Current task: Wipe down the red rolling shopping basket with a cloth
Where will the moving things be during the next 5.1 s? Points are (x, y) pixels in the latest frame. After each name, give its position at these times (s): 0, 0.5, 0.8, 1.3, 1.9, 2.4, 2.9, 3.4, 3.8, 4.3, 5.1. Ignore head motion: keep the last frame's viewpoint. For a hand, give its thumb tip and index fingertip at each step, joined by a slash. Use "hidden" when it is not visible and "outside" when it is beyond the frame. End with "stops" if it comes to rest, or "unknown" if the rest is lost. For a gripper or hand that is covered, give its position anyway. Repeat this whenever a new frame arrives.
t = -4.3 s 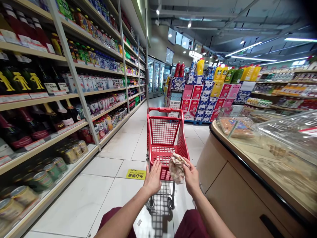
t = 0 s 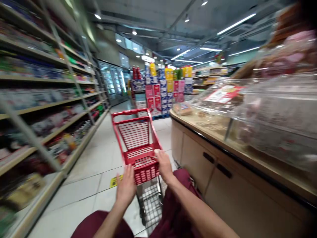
beige cloth: (157, 153) (136, 166) (143, 161) (137, 164) (150, 157) (142, 160) (142, 164) (142, 168) (129, 167) (128, 167) (131, 166)
left hand: (129, 184)/(132, 168) (127, 188)/(128, 170) (127, 191)/(126, 171) (126, 191)/(127, 171) (131, 188)/(134, 169) (130, 184)/(132, 168) (142, 169)/(145, 156) (136, 169)/(140, 162) (127, 170)/(132, 161) (129, 171)/(133, 164) (131, 170)/(134, 164)
right hand: (151, 163)/(146, 156) (147, 172)/(140, 166) (150, 170)/(142, 161) (146, 172)/(137, 166) (153, 166)/(147, 158) (151, 166)/(143, 159) (145, 166)/(143, 155) (154, 166)/(149, 158) (154, 169)/(148, 161) (155, 169)/(150, 159) (157, 169)/(151, 161)

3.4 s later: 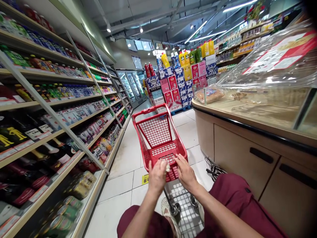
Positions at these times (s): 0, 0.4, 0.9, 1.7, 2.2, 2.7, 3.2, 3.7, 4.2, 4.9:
beige cloth: (167, 168) (153, 168) (151, 168) (154, 167) (148, 168) (160, 167) (165, 165) (162, 167) (161, 165) (168, 161)
left hand: (160, 169)/(164, 161) (151, 170)/(155, 161) (153, 172)/(157, 164) (154, 171)/(158, 164) (152, 172)/(155, 165) (158, 172)/(160, 165) (162, 172)/(165, 163) (159, 178)/(156, 172) (167, 176)/(166, 173) (159, 168)/(157, 163)
right hand: (180, 166)/(173, 157) (181, 170)/(173, 161) (182, 169)/(175, 158) (184, 170)/(175, 160) (186, 169)/(178, 159) (186, 169)/(179, 159) (184, 171)/(176, 161) (167, 174)/(161, 166) (168, 177)/(161, 168) (172, 166)/(169, 159)

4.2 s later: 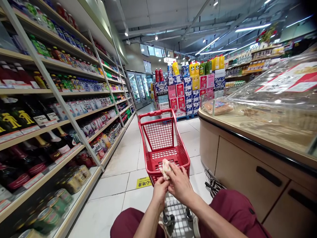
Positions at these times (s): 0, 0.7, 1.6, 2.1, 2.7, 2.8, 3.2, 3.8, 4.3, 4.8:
beige cloth: (166, 169) (174, 166) (171, 172) (163, 167) (181, 161) (171, 168) (170, 169) (184, 160) (175, 164) (165, 170)
left hand: (172, 181)/(170, 179) (164, 172)/(162, 167) (175, 183)/(175, 175) (155, 182)/(157, 167) (157, 186)/(156, 168) stops
right hand: (171, 183)/(165, 173) (178, 172)/(176, 164) (170, 178)/(173, 164) (171, 173)/(163, 167) (184, 172)/(176, 163) (180, 175)/(171, 167) (180, 176)/(172, 168) (188, 173)/(180, 164) (178, 175)/(176, 163) (173, 173)/(166, 165)

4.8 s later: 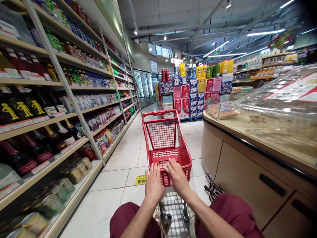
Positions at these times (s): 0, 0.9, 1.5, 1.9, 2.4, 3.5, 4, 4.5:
beige cloth: (167, 168) (187, 160) (172, 164) (175, 163) (185, 161) (172, 171) (172, 164) (184, 161)
right hand: (175, 171)/(168, 163) (186, 169)/(179, 160) (182, 172)/(174, 164) (184, 172)/(175, 163) (184, 169)/(177, 160) (175, 169)/(169, 164) (182, 169)/(175, 163) (186, 169)/(178, 161)

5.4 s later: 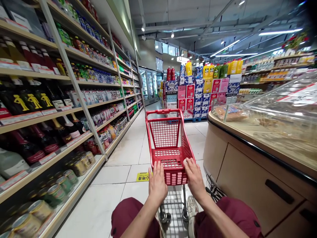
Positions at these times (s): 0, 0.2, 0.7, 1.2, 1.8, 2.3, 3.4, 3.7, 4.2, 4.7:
red rolling shopping basket: (168, 146) (168, 147) (169, 147) (168, 147) (168, 147) (166, 147) (158, 156) stops
beige cloth: hidden hidden hidden hidden hidden (183, 162) (189, 166) (178, 157) (182, 155) (181, 156)
left hand: (161, 183)/(162, 165) (161, 183)/(162, 165) (161, 183)/(162, 165) (161, 183)/(161, 165) (158, 182)/(160, 165) (158, 175)/(160, 166) (160, 174)/(161, 156) (164, 172)/(164, 156) (155, 169)/(154, 154) (145, 170)/(145, 154)
right hand: (188, 174)/(180, 162) (184, 173)/(174, 163) (188, 173)/(180, 162) (186, 173)/(178, 162) (177, 174)/(168, 164) (189, 168)/(183, 159) (195, 174)/(188, 163) (189, 169)/(180, 157) (189, 164)/(180, 153) (182, 164)/(175, 153)

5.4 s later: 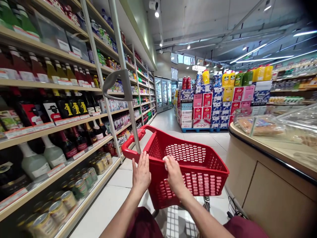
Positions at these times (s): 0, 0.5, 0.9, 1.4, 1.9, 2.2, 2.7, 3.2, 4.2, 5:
beige cloth: (165, 160) (148, 152) (165, 157) (205, 164) (216, 167) (227, 168) (204, 164) (185, 163) (167, 162) (147, 185)
left hand: (148, 172)/(151, 156) (138, 170)/(139, 154) (146, 171)/(150, 154) (160, 173)/(163, 158) (173, 176)/(175, 162) (178, 177)/(180, 163) (174, 175)/(176, 161) (163, 177)/(167, 161) (140, 174)/(142, 157) (135, 180)/(134, 164)
right hand: (175, 171)/(167, 159) (155, 162)/(149, 153) (173, 169)/(165, 157) (204, 176)/(196, 161) (220, 177)/(214, 163) (225, 178)/(220, 164) (212, 176)/(204, 163) (198, 176)/(188, 163) (169, 168)/(162, 157) (151, 189)/(145, 184)

